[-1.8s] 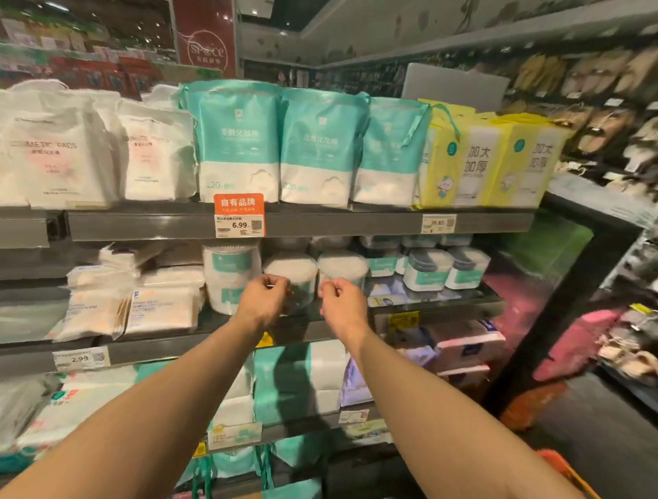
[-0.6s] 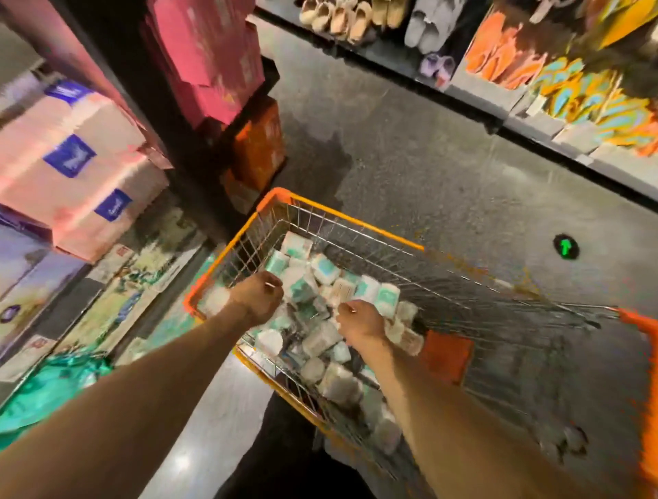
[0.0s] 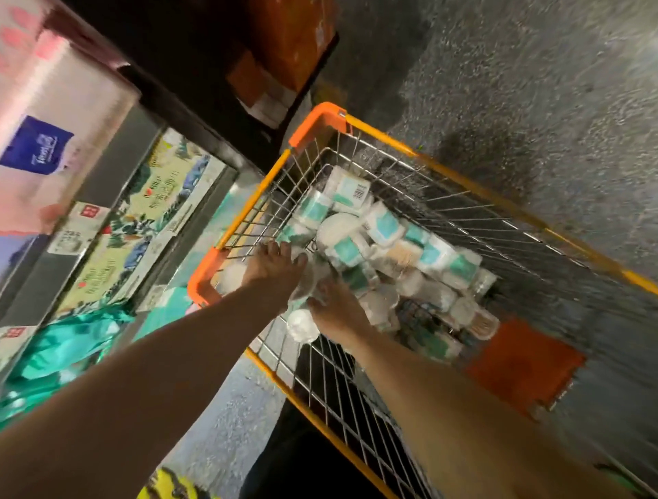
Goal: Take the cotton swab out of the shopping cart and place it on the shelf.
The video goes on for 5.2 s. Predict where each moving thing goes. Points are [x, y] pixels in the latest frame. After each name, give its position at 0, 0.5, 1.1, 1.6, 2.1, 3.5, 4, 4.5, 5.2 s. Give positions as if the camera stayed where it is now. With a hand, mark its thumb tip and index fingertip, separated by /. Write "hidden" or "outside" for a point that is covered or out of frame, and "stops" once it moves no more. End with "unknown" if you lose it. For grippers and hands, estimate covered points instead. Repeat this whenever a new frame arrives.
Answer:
large round cotton swab tub with teal label: [298, 276] [328, 263] [404, 342] [423, 358] [439, 347] [303, 244] [319, 222] [326, 217] [314, 241]
left hand: [285, 300]/[296, 252] [360, 277]/[318, 235] [439, 356]/[405, 303] [451, 379]/[424, 320] [460, 372]/[439, 314] [327, 268]/[307, 208] [328, 254]/[323, 188] [333, 244]/[334, 178] [327, 274]/[321, 205]
right hand: [304, 301]/[311, 282] [349, 267]/[354, 258] [430, 391]/[424, 408] [422, 422]/[443, 391] [433, 382]/[434, 389] [330, 268]/[348, 234] [358, 278]/[363, 268] [336, 281]/[343, 279] [343, 260]/[350, 223]

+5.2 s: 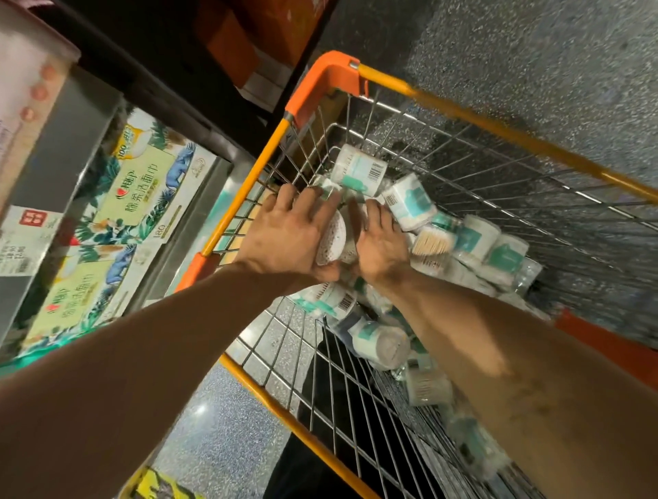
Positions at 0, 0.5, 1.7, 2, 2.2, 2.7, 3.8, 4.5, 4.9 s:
large round cotton swab tub with teal label: [326, 237] [324, 256] hidden hidden hidden hidden hidden hidden hidden
large round cotton swab tub with teal label: [355, 231] [366, 248] hidden hidden hidden hidden hidden hidden hidden
left hand: [344, 277]/[331, 191] [350, 293]/[330, 204] unknown
right hand: [360, 257]/[365, 213] [346, 292]/[376, 206] unknown

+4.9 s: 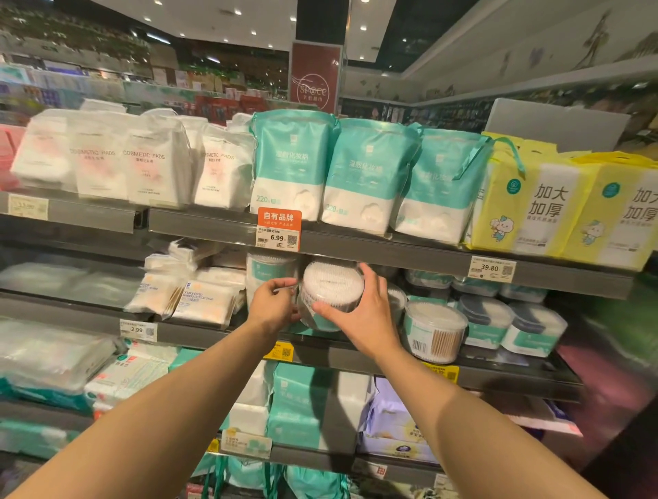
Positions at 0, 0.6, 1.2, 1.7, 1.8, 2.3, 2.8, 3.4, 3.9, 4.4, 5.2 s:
large round cotton swab tub with teal label: [330, 293] [326, 305] [328, 297] [329, 290] [328, 287] [328, 280] stops
large round cotton swab tub with teal label: [434, 330] [434, 330] [434, 330] [434, 330] [434, 330] [434, 330] [447, 325] [438, 323] [423, 310] [399, 295] [387, 284]
left hand: [286, 295]/[294, 286] [296, 287]/[314, 295] [303, 285]/[305, 287] [297, 278]/[306, 273] [294, 281]/[305, 270] [298, 277]/[308, 272] [345, 283]/[348, 289] [394, 315]/[400, 310] [376, 310]/[389, 300] [364, 304]/[371, 291] [370, 296]/[374, 291]
right hand: [318, 304]/[356, 266] [337, 301]/[354, 302] [370, 289]/[364, 292] [363, 274]/[356, 293] [362, 273]/[353, 287] [355, 278]/[351, 276] [392, 294]/[403, 284] [444, 312]/[467, 305] [427, 309]/[469, 285] [403, 301]/[427, 285] [413, 303]/[415, 295]

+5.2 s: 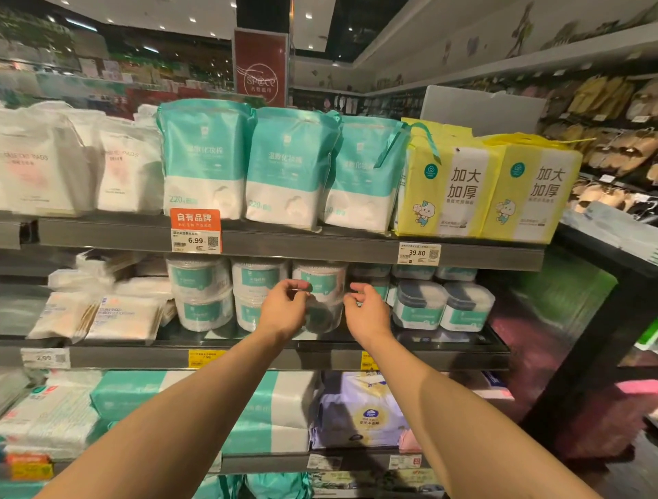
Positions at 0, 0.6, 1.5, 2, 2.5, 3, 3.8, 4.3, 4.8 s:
left hand: [303, 293]/[307, 287] [417, 365]/[424, 371] outside outside outside outside outside outside outside
right hand: [349, 296]/[352, 286] [459, 403]/[451, 407] outside outside outside outside outside outside outside

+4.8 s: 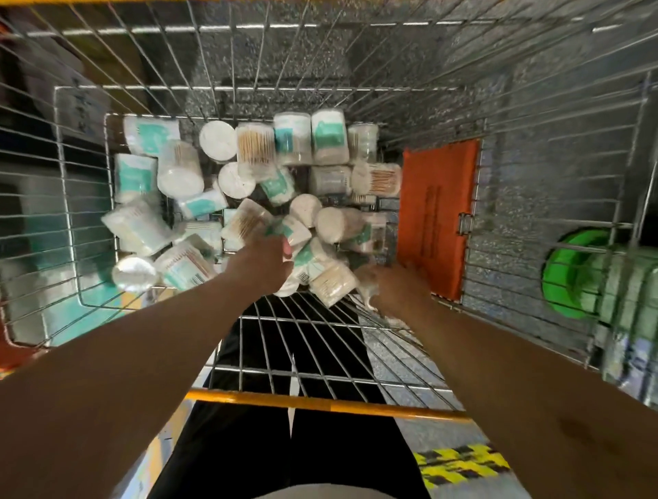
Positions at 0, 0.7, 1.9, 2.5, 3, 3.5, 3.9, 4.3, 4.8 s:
small cotton swab jar with teal label: [187, 268] [187, 268] [197, 277] [179, 286] [179, 286] [179, 286] [218, 280] [227, 268] [218, 264]
left hand: [292, 264]/[287, 257] [278, 275]/[274, 265] [161, 263]/[166, 245] [128, 295]/[121, 251] [149, 280]/[123, 254] [173, 259]/[162, 257] [221, 291]/[202, 264] [232, 295]/[216, 266] [225, 286]/[196, 248]
right hand: [372, 295]/[361, 275] [351, 290]/[364, 280] [134, 220]/[131, 205] [205, 261]/[157, 226] [218, 255]/[174, 226] [229, 281]/[193, 221] [239, 269]/[238, 232] [275, 249]/[283, 230] [259, 251]/[272, 229]

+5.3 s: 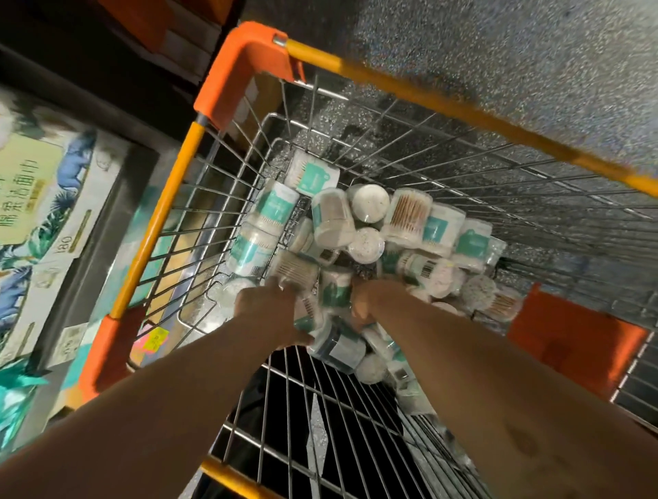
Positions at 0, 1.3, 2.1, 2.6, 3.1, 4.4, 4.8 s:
wire shopping cart with orange trim: [380, 283] [380, 283] [380, 283] [414, 404] outside outside outside
small cotton swab jar with teal label: [303, 312] [347, 327] hidden hidden hidden hidden outside
left hand: [316, 336]/[296, 282] [371, 299]/[361, 258] [348, 351]/[341, 314] [303, 464]/[282, 434] outside outside outside
right hand: [359, 317]/[360, 298] [396, 290]/[434, 266] [370, 339]/[412, 305] [306, 444]/[333, 411] outside/[331, 498] outside outside

